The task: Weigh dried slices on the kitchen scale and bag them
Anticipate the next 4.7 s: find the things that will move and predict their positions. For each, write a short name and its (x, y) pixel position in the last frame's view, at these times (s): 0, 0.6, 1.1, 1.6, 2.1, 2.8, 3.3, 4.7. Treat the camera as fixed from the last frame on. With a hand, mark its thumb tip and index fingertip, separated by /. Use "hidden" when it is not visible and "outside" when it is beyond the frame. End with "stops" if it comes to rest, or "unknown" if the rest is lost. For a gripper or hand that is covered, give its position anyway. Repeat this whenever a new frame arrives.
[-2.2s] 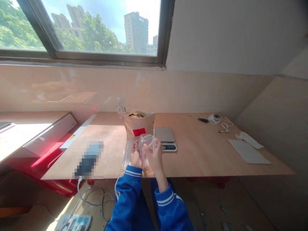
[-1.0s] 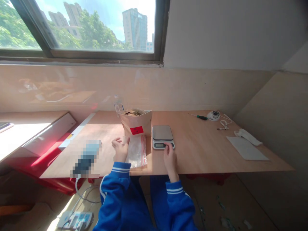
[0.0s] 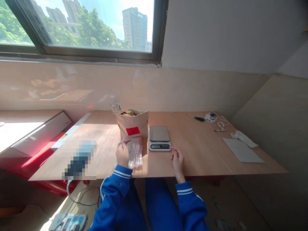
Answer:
handful of dried slices: hidden hidden hidden hidden (134, 114) (143, 107) (163, 134) (166, 132)
left hand: (125, 141)/(130, 141) (107, 108)/(112, 105) (134, 110)/(134, 112) (138, 121)/(136, 122) (139, 116)/(137, 117) (147, 108)/(146, 106) (165, 133)/(165, 131) (139, 119)/(139, 121)

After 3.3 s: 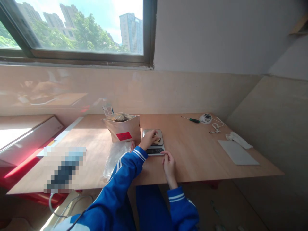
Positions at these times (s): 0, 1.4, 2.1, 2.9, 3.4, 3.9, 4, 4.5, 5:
left hand: (159, 137)/(158, 134) (129, 123)/(130, 126) (126, 121)/(128, 121) (145, 144)/(148, 141) (151, 142)/(152, 140) (121, 117)/(125, 116) (120, 121)/(124, 122) unknown

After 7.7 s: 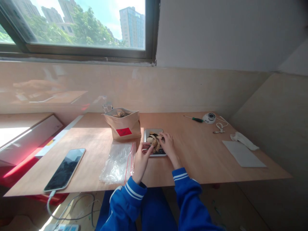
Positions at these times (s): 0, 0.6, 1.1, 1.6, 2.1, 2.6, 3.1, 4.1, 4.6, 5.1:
stack of clear zip bags: (118, 163) (118, 163) (118, 163) (115, 170) (115, 176) (117, 170) (119, 169) (111, 162) stops
single clear zip bag with red seal: hidden hidden hidden hidden hidden (132, 165) (173, 141) (149, 153) (151, 159) (145, 149)
handful of dried slices: (153, 143) (149, 139) (152, 134) (150, 140) (150, 140) (150, 140) (150, 140) hidden hidden hidden
dark curled dried slice: hidden (153, 133) (175, 142) (174, 143) (172, 145) stops
left hand: (153, 147)/(151, 145) (147, 142)/(145, 141) (152, 130)/(153, 130) (132, 149)/(135, 147) (133, 167)/(133, 167) (125, 148)/(124, 144) (129, 171)/(130, 162) (154, 174)/(152, 156) (150, 169)/(151, 160) (135, 155)/(134, 156)
right hand: (161, 138)/(159, 133) (155, 134)/(154, 131) (176, 144)/(177, 143) (165, 139)/(164, 133) (162, 156)/(158, 153) (143, 169)/(140, 171) (180, 153)/(178, 152) (158, 163)/(156, 163) (155, 163)/(157, 170) (163, 147)/(159, 151)

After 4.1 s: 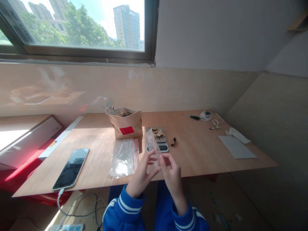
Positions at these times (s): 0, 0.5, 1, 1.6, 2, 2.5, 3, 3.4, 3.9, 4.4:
single clear zip bag with red seal: (153, 149) (155, 154) (149, 145) (145, 148) (145, 148) (143, 148) (144, 148) (145, 148) (147, 145) hidden
handful of dried slices: hidden hidden hidden hidden hidden (151, 139) (148, 147) (145, 157) (148, 155) hidden
left hand: (159, 167)/(156, 151) (154, 163)/(154, 155) (140, 151)/(139, 152) (141, 147)/(140, 150) (140, 147)/(140, 150) (135, 149)/(136, 151) unknown
right hand: (162, 157)/(160, 158) (160, 157)/(161, 164) (165, 143)/(162, 147) (163, 133)/(166, 133) (158, 132)/(157, 129) (152, 138)/(153, 135) (158, 130)/(152, 130) (154, 133)/(153, 130) (160, 125)/(158, 129) (156, 133)/(154, 133)

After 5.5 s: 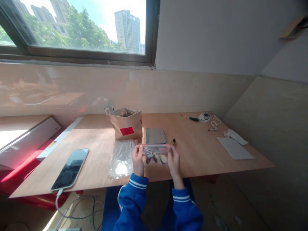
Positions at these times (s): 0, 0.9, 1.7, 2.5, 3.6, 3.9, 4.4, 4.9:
single clear zip bag with red seal: (155, 155) (158, 155) (159, 157) (159, 158) (159, 160) stops
left hand: (142, 146)/(144, 147) (145, 149)/(146, 148) (146, 151)/(146, 150) (146, 153)/(146, 153) (149, 155)/(148, 154) stops
right hand: (169, 147)/(163, 146) (174, 148)/(172, 146) (175, 150)/(172, 149) (174, 152)/(172, 150) (170, 153)/(169, 152) (171, 153)/(170, 153) (167, 154)/(165, 152) (167, 154)/(166, 153)

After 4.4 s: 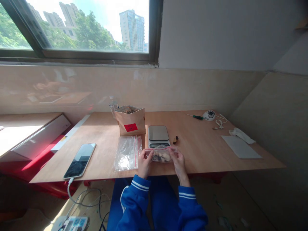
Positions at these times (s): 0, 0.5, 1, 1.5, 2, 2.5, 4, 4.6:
single clear zip bag with red seal: (161, 156) (161, 156) (159, 156) (158, 156) (159, 157) (159, 157) (164, 157) (183, 129)
handful of dried slices: (161, 157) (161, 157) (159, 157) (158, 158) (159, 159) (160, 158) (167, 162) (184, 129)
left hand: (153, 151)/(153, 151) (152, 150)/(152, 151) (153, 151)/(153, 153) (152, 150)/(151, 150) (152, 152)/(152, 151) (154, 153)/(155, 152) (149, 145)/(152, 151) (118, 142)/(123, 146)
right hand: (169, 150)/(168, 148) (169, 150)/(169, 149) (165, 151)/(164, 149) (165, 150)/(165, 149) (162, 151)/(161, 150) (167, 149)/(168, 142) (173, 146)/(172, 148) (178, 136)/(175, 133)

